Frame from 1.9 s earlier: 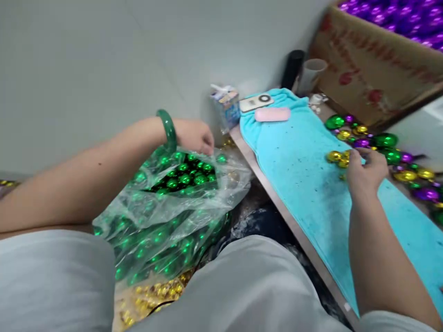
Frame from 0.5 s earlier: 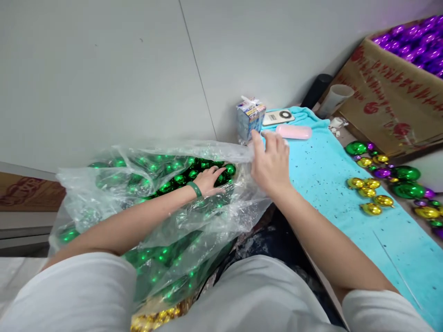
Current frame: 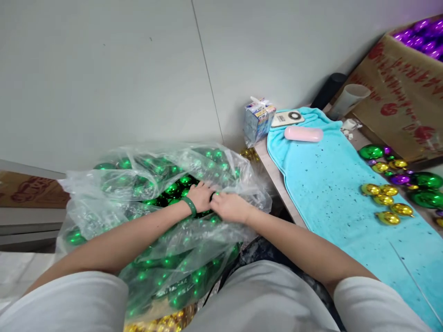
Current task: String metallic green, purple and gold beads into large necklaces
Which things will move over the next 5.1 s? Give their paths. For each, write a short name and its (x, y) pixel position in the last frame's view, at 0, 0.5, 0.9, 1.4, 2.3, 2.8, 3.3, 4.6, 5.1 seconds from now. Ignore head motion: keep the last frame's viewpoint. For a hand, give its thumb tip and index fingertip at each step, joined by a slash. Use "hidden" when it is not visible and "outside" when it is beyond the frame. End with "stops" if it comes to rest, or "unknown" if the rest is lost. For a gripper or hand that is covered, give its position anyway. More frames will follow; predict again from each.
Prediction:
three large green beads: hidden hidden hidden (189, 190) (338, 167) (368, 172) (373, 166) stops
two large green beads: hidden hidden hidden (229, 198) (357, 185) (374, 192) (374, 199) stops
left hand: (220, 204)/(219, 189) (224, 202)/(221, 185) (226, 194)/(221, 185) (199, 169)/(210, 176) (337, 180)/(332, 158) (355, 184)/(369, 168) (353, 166)/(347, 147) (426, 61)/(418, 53) outside
right hand: (217, 205)/(214, 203) (232, 184)/(223, 169) (232, 193)/(232, 187) (231, 200)/(225, 193) (343, 187)/(360, 172) (367, 189)/(379, 182) outside (429, 249)/(420, 247) (435, 248)/(422, 246)

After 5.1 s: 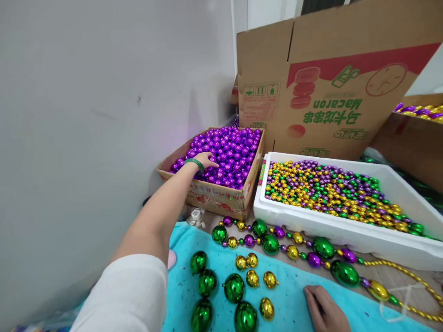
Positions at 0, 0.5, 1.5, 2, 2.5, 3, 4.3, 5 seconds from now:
three medium purple beads: hidden hidden (285, 302) (278, 304) (277, 300) (271, 304) stops
two medium purple beads: hidden hidden hidden hidden hidden (226, 169) (284, 301) (284, 301)
left hand: (219, 167)/(214, 160) (228, 174)/(228, 163) (279, 296)/(287, 292) (224, 176)/(224, 171) (235, 187)/(228, 184) (244, 175)/(233, 171) outside outside
right hand: (306, 295)/(303, 293) (306, 294)/(304, 294) (307, 289)/(304, 294) (292, 305)/(292, 281) (280, 272)/(277, 256) (347, 222)/(340, 219) (322, 202)/(316, 202) (302, 183)/(301, 184)

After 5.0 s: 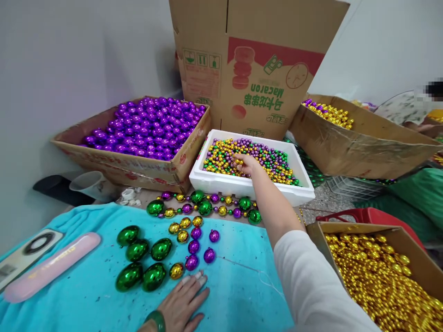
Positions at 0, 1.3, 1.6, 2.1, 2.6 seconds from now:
handful of small gold beads: (239, 165) (246, 165) (244, 167) (235, 168) (222, 238)
right hand: (234, 156)/(233, 157) (244, 154)/(241, 158) (238, 158)/(238, 161) (228, 171)/(228, 171) (218, 238)/(214, 231)

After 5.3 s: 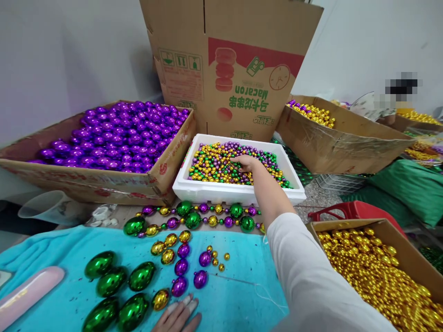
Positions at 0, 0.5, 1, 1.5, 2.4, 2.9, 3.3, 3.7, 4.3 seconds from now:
handful of small green beads: (237, 168) (242, 168) (243, 179) (244, 196) (247, 238) (227, 245) (235, 250) stops
right hand: (228, 160)/(232, 162) (235, 165)/(236, 164) (230, 178)/(229, 174) (242, 188)/(237, 188) (238, 236)/(235, 232) (224, 245)/(227, 237) (235, 170)/(230, 166) (232, 170)/(226, 165) (221, 168)/(210, 159)

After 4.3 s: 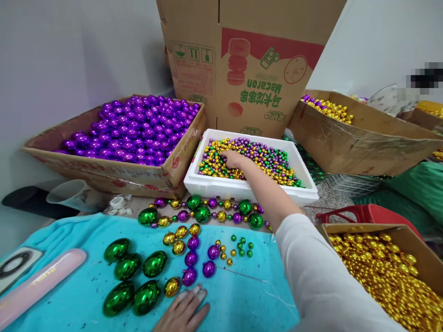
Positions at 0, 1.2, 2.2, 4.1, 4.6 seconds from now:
handful of small purple beads: hidden hidden (241, 154) hidden (219, 283)
right hand: (230, 164)/(220, 155) (226, 164)/(220, 157) (243, 143)/(237, 143) unknown

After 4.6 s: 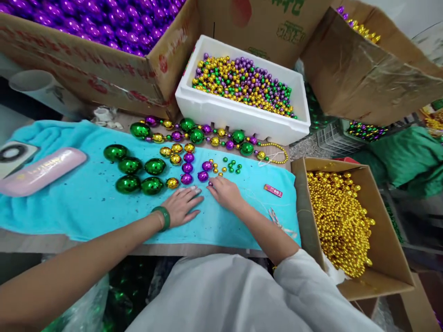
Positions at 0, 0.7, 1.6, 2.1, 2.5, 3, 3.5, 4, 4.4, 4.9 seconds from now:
handful of small purple beads: (211, 184) (218, 196) (218, 196) (218, 196) (213, 190) (221, 188) stops
single small purple bead: hidden (207, 205) (207, 205) (207, 205) (207, 205) (209, 200) (269, 82) hidden hidden hidden
left hand: (197, 211)/(202, 200) (198, 211)/(202, 197) (199, 211)/(204, 197) (198, 210)/(203, 195) (198, 210)/(202, 195) (198, 211)/(203, 197) (198, 211)/(202, 198) (209, 198)/(213, 189) (215, 187)/(217, 183) (214, 189)/(215, 183)
right hand: (207, 187)/(206, 184) (232, 201)/(228, 196) (213, 207)/(211, 201) (226, 193)/(224, 183) (216, 193)/(215, 184) (211, 198)/(207, 192) (263, 84)/(262, 85) (271, 100)/(270, 100) (266, 105)/(266, 102) (251, 183)/(246, 184)

